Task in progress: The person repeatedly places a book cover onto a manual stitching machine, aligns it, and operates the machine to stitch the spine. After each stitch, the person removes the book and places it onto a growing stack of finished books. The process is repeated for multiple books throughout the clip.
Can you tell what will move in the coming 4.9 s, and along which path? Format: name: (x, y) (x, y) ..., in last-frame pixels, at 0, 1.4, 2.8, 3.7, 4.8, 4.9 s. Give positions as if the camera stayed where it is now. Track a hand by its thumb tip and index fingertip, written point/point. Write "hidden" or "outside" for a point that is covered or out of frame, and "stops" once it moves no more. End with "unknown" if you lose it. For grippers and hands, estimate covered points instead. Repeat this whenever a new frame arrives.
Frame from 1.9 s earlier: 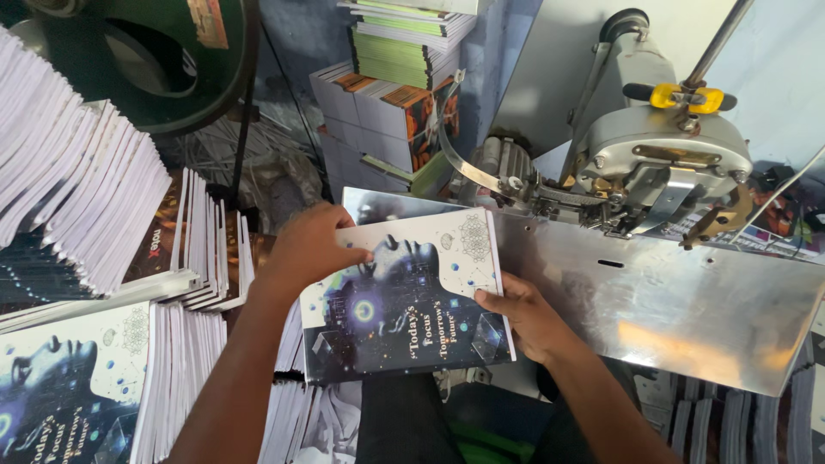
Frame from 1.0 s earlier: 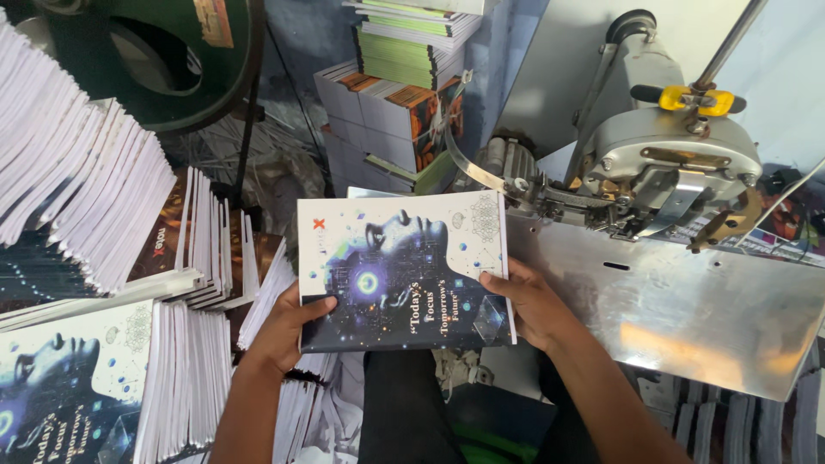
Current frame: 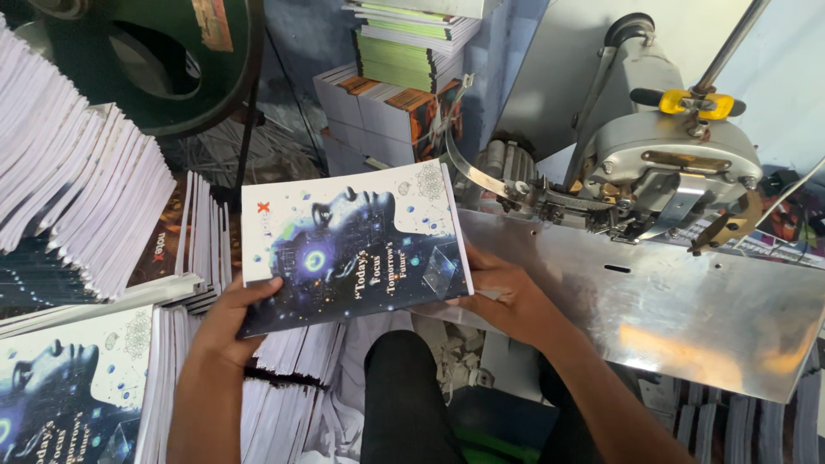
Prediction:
notebook with dark blue cosmic face cover: (353, 247) (397, 255) (470, 272) (533, 285) (555, 293) (556, 293)
left hand: (276, 282)/(281, 262) (334, 207)/(333, 210) (414, 223)/(393, 234) (473, 235)/(453, 245) (495, 242)/(470, 247) (496, 241)/(462, 230)
right hand: (456, 305)/(441, 293) (481, 241)/(474, 237) (559, 247)/(565, 256) (631, 261)/(650, 262) (652, 277)/(663, 240) (652, 279)/(664, 242)

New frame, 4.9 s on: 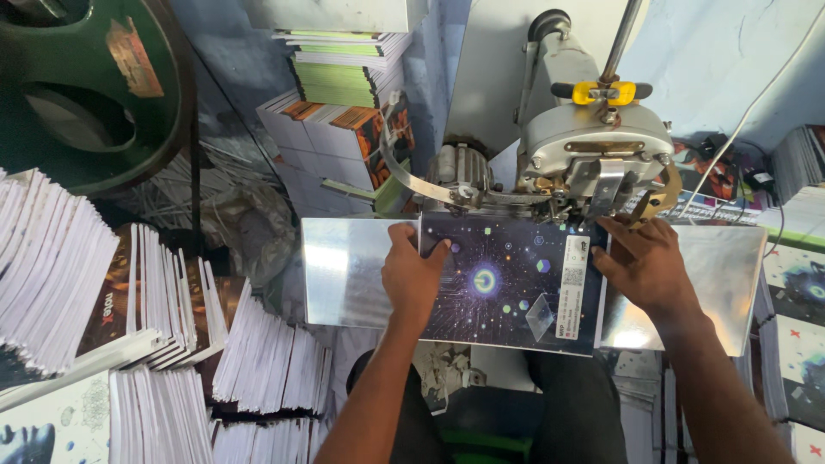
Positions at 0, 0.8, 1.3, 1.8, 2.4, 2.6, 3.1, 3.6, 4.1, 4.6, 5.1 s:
notebook with dark blue cosmic face cover: (509, 284) (538, 285) (555, 285) (570, 289) (571, 289) (575, 290) (594, 291) (615, 293) (622, 293) (628, 295) (629, 296)
left hand: (447, 242)/(413, 235) (472, 257)/(465, 231) (487, 259)/(480, 231) (500, 263)/(494, 233) (500, 263)/(494, 234) (505, 263)/(498, 235) (522, 264)/(517, 234) (526, 270)/(535, 243) (529, 264)/(542, 240) stops
right hand: (595, 257)/(601, 220) (587, 257)/(596, 216) (604, 259)/(615, 218) (619, 259)/(629, 224) (619, 258)/(630, 223) (605, 250)/(630, 231) (583, 239)/(589, 228) (601, 239)/(610, 222) (596, 238)/(600, 225) stops

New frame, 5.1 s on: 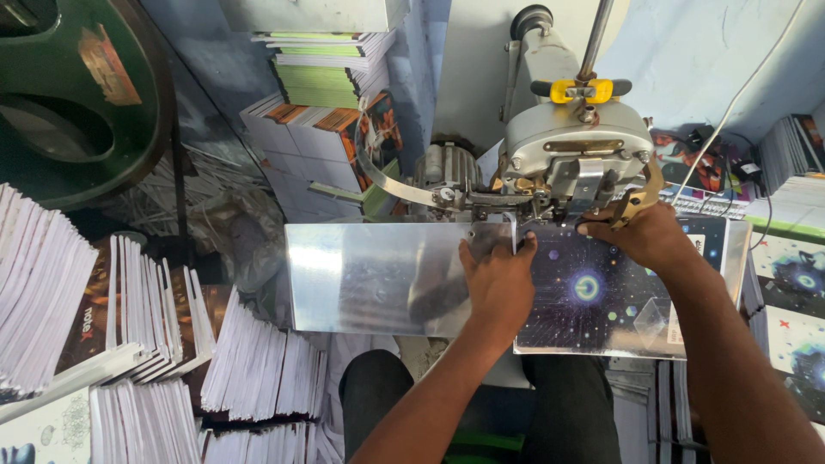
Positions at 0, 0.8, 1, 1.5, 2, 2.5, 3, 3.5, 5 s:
notebook with dark blue cosmic face cover: (616, 289) (625, 289) (625, 289) (631, 290) (637, 292) (694, 284) (763, 264) outside (764, 276)
left hand: (518, 265)/(533, 238) (528, 268)/(541, 241) (530, 269)/(541, 240) (535, 273)/(544, 242) (544, 288)/(550, 242) (598, 297)/(596, 272) (680, 315)/(673, 292) (744, 317)/(730, 288) (657, 233)/(665, 248)
right hand: (586, 232)/(587, 214) (594, 234)/(603, 220) (595, 235)/(602, 221) (598, 238)/(603, 221) (639, 262)/(634, 219) (701, 248)/(701, 215) (801, 242)/(822, 227) outside (684, 310)/(706, 271)

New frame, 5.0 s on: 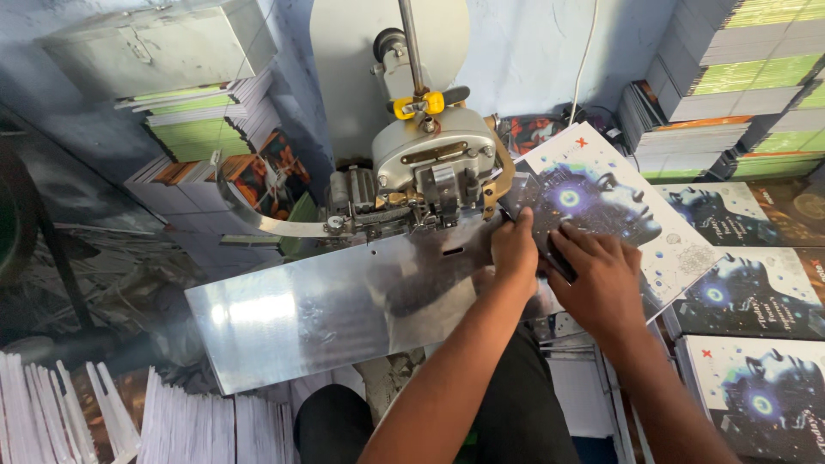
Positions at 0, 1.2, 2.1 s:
notebook with dark blue cosmic face cover: (606, 226) (606, 235) (691, 228)
left hand: (526, 210)/(538, 221) (509, 199)/(526, 209) (527, 227)/(530, 229)
right hand: (550, 272)/(556, 234) (654, 286)/(652, 272) (714, 299)/(720, 270)

